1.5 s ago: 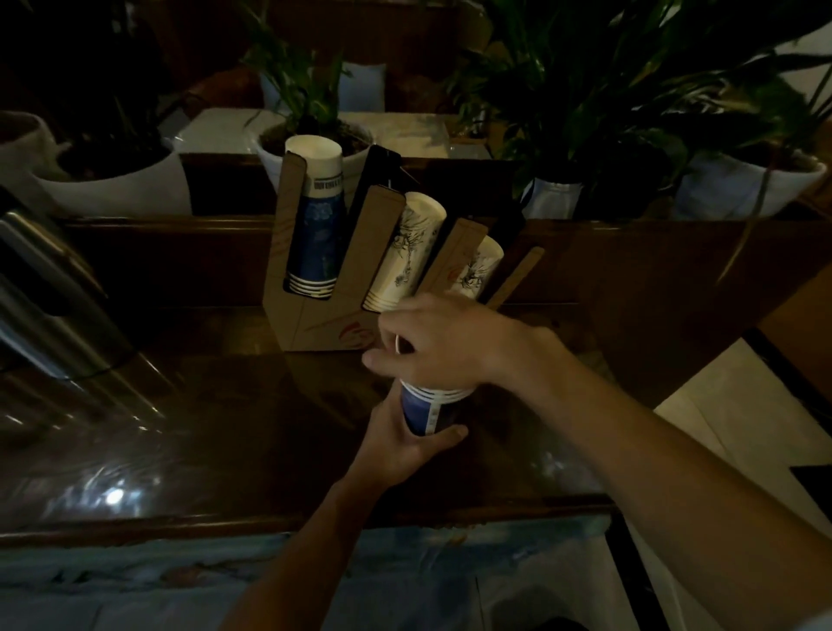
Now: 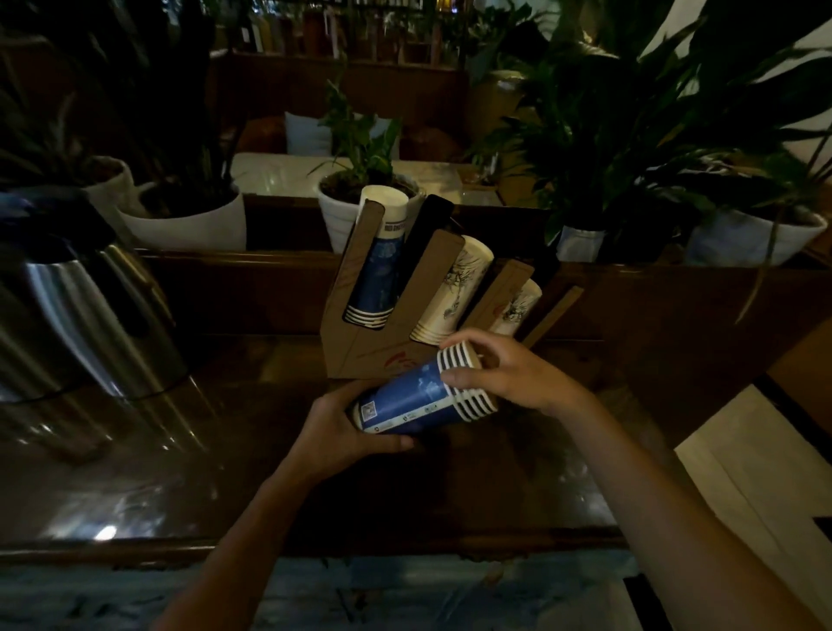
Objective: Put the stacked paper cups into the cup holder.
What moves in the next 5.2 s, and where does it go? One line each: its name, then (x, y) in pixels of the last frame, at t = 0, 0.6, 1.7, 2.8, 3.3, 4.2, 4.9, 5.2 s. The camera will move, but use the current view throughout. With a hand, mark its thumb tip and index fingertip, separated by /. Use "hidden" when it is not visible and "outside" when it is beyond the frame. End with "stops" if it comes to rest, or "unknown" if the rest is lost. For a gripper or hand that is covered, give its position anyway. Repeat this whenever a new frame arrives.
stack of blue paper cups: (424, 394) (368, 389) (397, 336) (502, 125) (415, 110) (419, 110) (403, 201) (394, 242)
left hand: (408, 445)/(390, 380) (392, 422)/(378, 395) (376, 384)/(370, 325) (384, 428)/(364, 385) (387, 425)/(372, 381) (386, 419)/(366, 378) (386, 425)/(365, 383) (385, 424)/(367, 385)
right hand: (444, 376)/(438, 348) (408, 401)/(419, 365) (429, 316)/(435, 293) (523, 99)/(552, 79) (415, 66)/outside (417, 76)/outside (393, 172)/(422, 101) (393, 216)/(419, 164)

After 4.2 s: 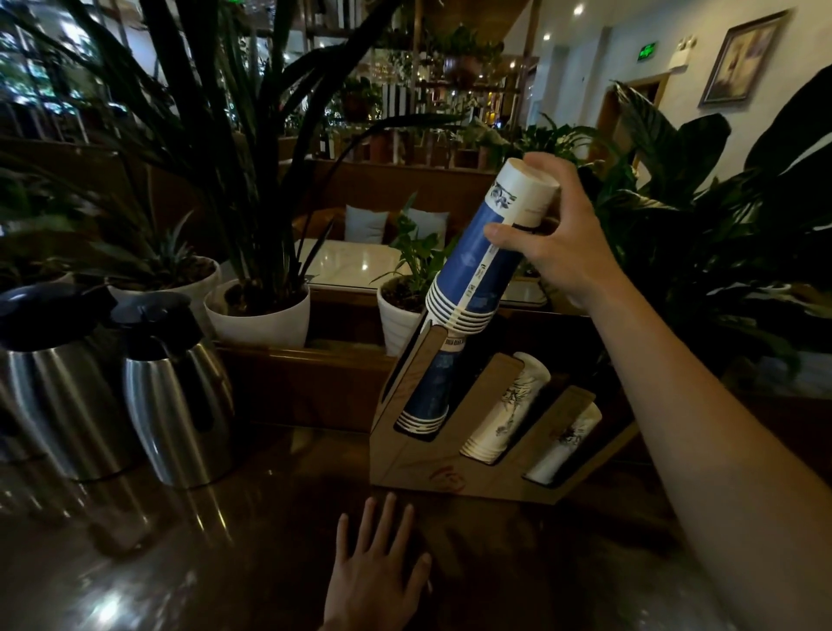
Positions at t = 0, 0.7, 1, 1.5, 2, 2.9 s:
stack of blue paper cups: (487, 251) (466, 325) (453, 359) (446, 368) (444, 371) (441, 375)
right hand: (489, 226)/(523, 160) (459, 300)/(489, 239) (454, 337)/(481, 288) (448, 320)/(462, 288) (421, 282)/(428, 289) (443, 308)/(449, 289)

